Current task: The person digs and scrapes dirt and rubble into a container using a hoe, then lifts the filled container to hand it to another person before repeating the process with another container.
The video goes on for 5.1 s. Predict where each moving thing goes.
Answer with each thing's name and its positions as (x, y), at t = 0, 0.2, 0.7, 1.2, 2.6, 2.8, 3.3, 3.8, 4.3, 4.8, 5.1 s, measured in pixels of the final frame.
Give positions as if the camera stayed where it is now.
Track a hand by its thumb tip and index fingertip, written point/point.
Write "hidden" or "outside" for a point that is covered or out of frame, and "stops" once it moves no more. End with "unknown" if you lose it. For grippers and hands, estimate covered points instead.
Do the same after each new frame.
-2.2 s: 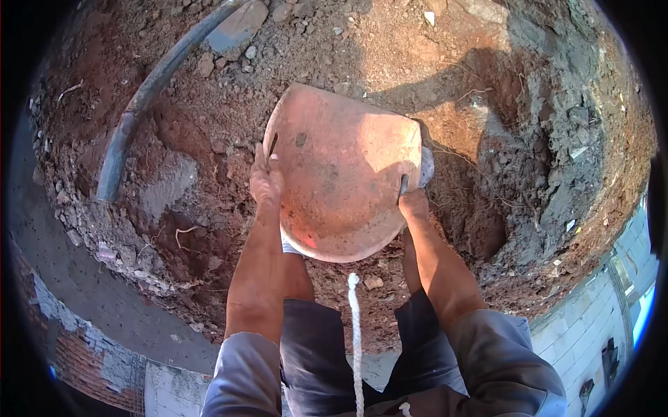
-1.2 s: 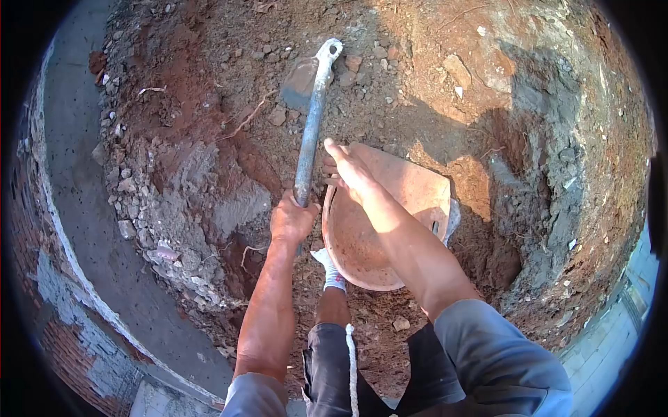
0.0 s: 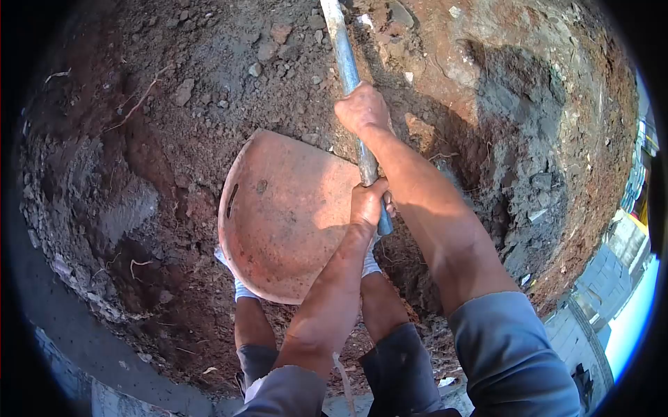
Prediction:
short-handled metal hoe: (349, 73) (353, 88) (614, 74) (405, 89) (414, 70) (396, 111) (394, 98) (394, 103) (396, 88) (393, 84) (379, 103)
left hand: (385, 175)/(384, 184) (364, 203)/(361, 210) (398, 292)/(384, 278) (404, 176)/(400, 168) (412, 166)/(401, 157) (403, 210)/(396, 223) (408, 200)/(393, 215) (402, 205)/(391, 209) (406, 200)/(382, 200) (394, 210)/(383, 211) (366, 219)/(362, 220)
right hand: (346, 101)/(357, 97) (336, 114)/(346, 116) (435, 311)/(471, 264) (390, 104)/(389, 105) (390, 93)/(390, 89) (375, 139)/(378, 142) (375, 113)/(381, 118) (372, 89)/(379, 92) (377, 75)/(381, 77) (372, 79)/(379, 85) (353, 113)/(358, 116)

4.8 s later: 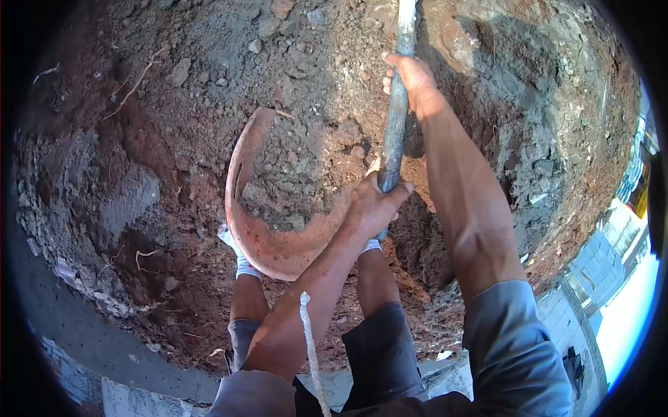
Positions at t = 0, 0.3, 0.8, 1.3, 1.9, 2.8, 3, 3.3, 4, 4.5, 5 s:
short-handled metal hoe: (403, 63) (387, 81) (390, 68) (390, 63) (393, 65) (367, 180) (390, 232) hidden (337, 185) (573, 46) (397, 125)
left hand: (403, 188)/(391, 188) (373, 195)/(369, 196) (381, 202)/(377, 203) (422, 192)/(421, 189) (391, 194)/(389, 191) (325, 303)/(312, 302) (328, 335)/(318, 330) (509, 209)/(491, 187) (321, 305)/(311, 304) (414, 188)/(394, 176) (366, 252)/(352, 248)
right hand: (382, 57)/(388, 63) (361, 89)/(365, 93) (368, 84)/(372, 87) (376, 77)/(377, 80) (370, 79)/(369, 82) (331, 219)/(332, 218) (336, 299)/(344, 292) unknown

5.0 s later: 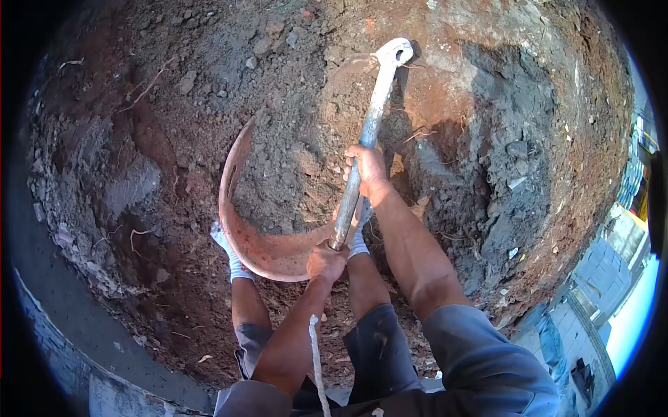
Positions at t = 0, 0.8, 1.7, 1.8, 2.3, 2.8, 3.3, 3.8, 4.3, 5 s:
short-handled metal hoe: (372, 125) (408, 28) (417, 150) (555, 44) (316, 48) (288, 109) (414, 99) (354, 67) (336, 91) (354, 176)
left hand: (346, 249)/(335, 247) (396, 104)/(375, 103) (333, 283)/(317, 270) (382, 199)/(360, 183) (314, 151)/(305, 160) (294, 245)/(285, 249) (363, 267)/(346, 260) (363, 163)/(352, 164) (327, 224)/(307, 226) (345, 310)/(331, 303)
right hand: (347, 150)/(349, 154) outside (323, 243)/(330, 230) (471, 42)/(484, 42) (300, 55)/(301, 60) (271, 134)/(272, 136) (325, 213)/(333, 206) (346, 44)/(346, 46) (313, 107)/(314, 108) (304, 262)/(310, 254)

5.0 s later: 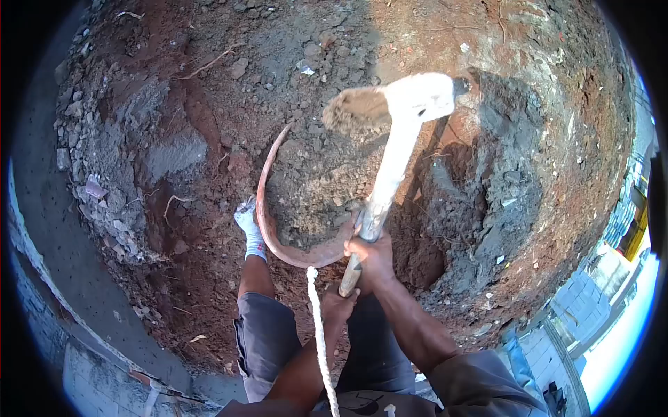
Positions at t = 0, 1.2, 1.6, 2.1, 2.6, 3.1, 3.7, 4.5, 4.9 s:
short-handled metal hoe: (388, 179) (354, 103) (336, 137) (366, 210) (388, 8) (324, 84) (308, 233) (363, 75) (336, 91)
left hand: (360, 292)/(347, 287) (330, 182)/(320, 187) (321, 245)/(312, 240) (278, 204)/(268, 195) (345, 82)/(336, 88) (303, 178)/(286, 187) (238, 336)/(230, 328) (337, 152)/(330, 150) (325, 190)/(313, 200)
right hand: (350, 240)/(354, 234) (336, 102)/(337, 104) (318, 152)/(319, 155) (327, 269)/(331, 260) outside (301, 89)/(302, 92) (248, 275)/(252, 275) (346, 70)/(347, 74) (315, 105)/(317, 107)

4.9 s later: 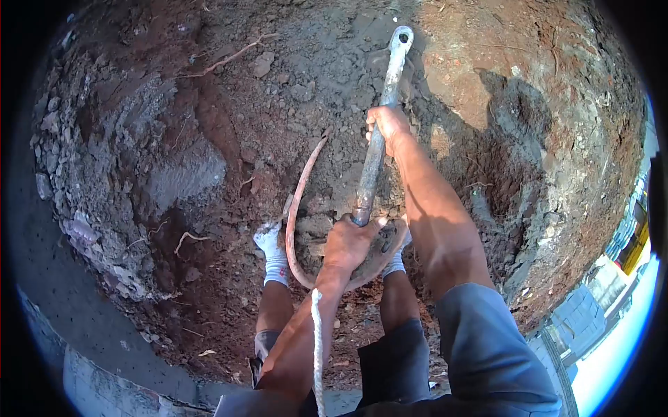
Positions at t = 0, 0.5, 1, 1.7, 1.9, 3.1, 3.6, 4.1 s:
short-handled metal hoe: (386, 106) (402, 186) (372, 266) (304, 48) (327, 76) stops
faded pinkish plastic scoop basket: (348, 213) (348, 213) (348, 213) (348, 213) (345, 224) (491, 267) (612, 335) (619, 339)
left hand: (376, 231)/(358, 238) (346, 309)/(330, 293) (273, 353)/(260, 338) (242, 87)/(235, 22) (346, 206)/(341, 173) (442, 220)/(432, 237) (603, 293)/(597, 283) outside
right hand: (362, 122)/(365, 125) (376, 204)/(375, 207) (328, 296)/(329, 297) (404, 249)/(407, 248) (387, 245)/(394, 240) (479, 282)/(474, 271) (570, 327)/(571, 318) (532, 327)/(524, 328)

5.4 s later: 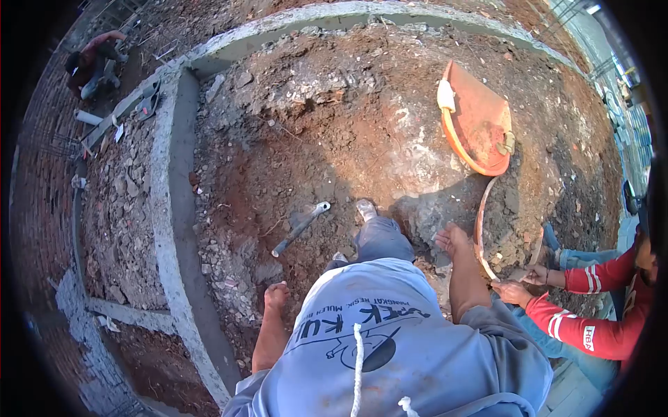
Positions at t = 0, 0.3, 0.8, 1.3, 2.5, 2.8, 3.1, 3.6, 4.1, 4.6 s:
short-handled metal hoe: (304, 225) (304, 225) (304, 225) (304, 225) (304, 229) (312, 227) (306, 213) (263, 209) (251, 219) (304, 217)
bright orange scoop basket with padded handles: (477, 120) (477, 120) (472, 119) (479, 119) (435, 200) (436, 233) (428, 262) (371, 227) (338, 215) (338, 215)
left hand: (284, 284)/(284, 286) (274, 266)/(278, 270) (296, 262)/(299, 266) (287, 270)/(289, 272) (278, 256)/(263, 256) (297, 253)/(293, 262) (295, 211)/(291, 220) (240, 226)/(244, 238) (233, 236)/(236, 243) (287, 244)/(283, 254)
right hand: (448, 223)/(443, 228) (475, 164)/(460, 177) (471, 155)/(464, 153) (503, 140)/(501, 138) (492, 233)/(492, 229) (491, 276)/(495, 272) (468, 313)/(470, 309) (393, 265)/(402, 263) (414, 272)/(414, 274) (400, 270)/(398, 273)

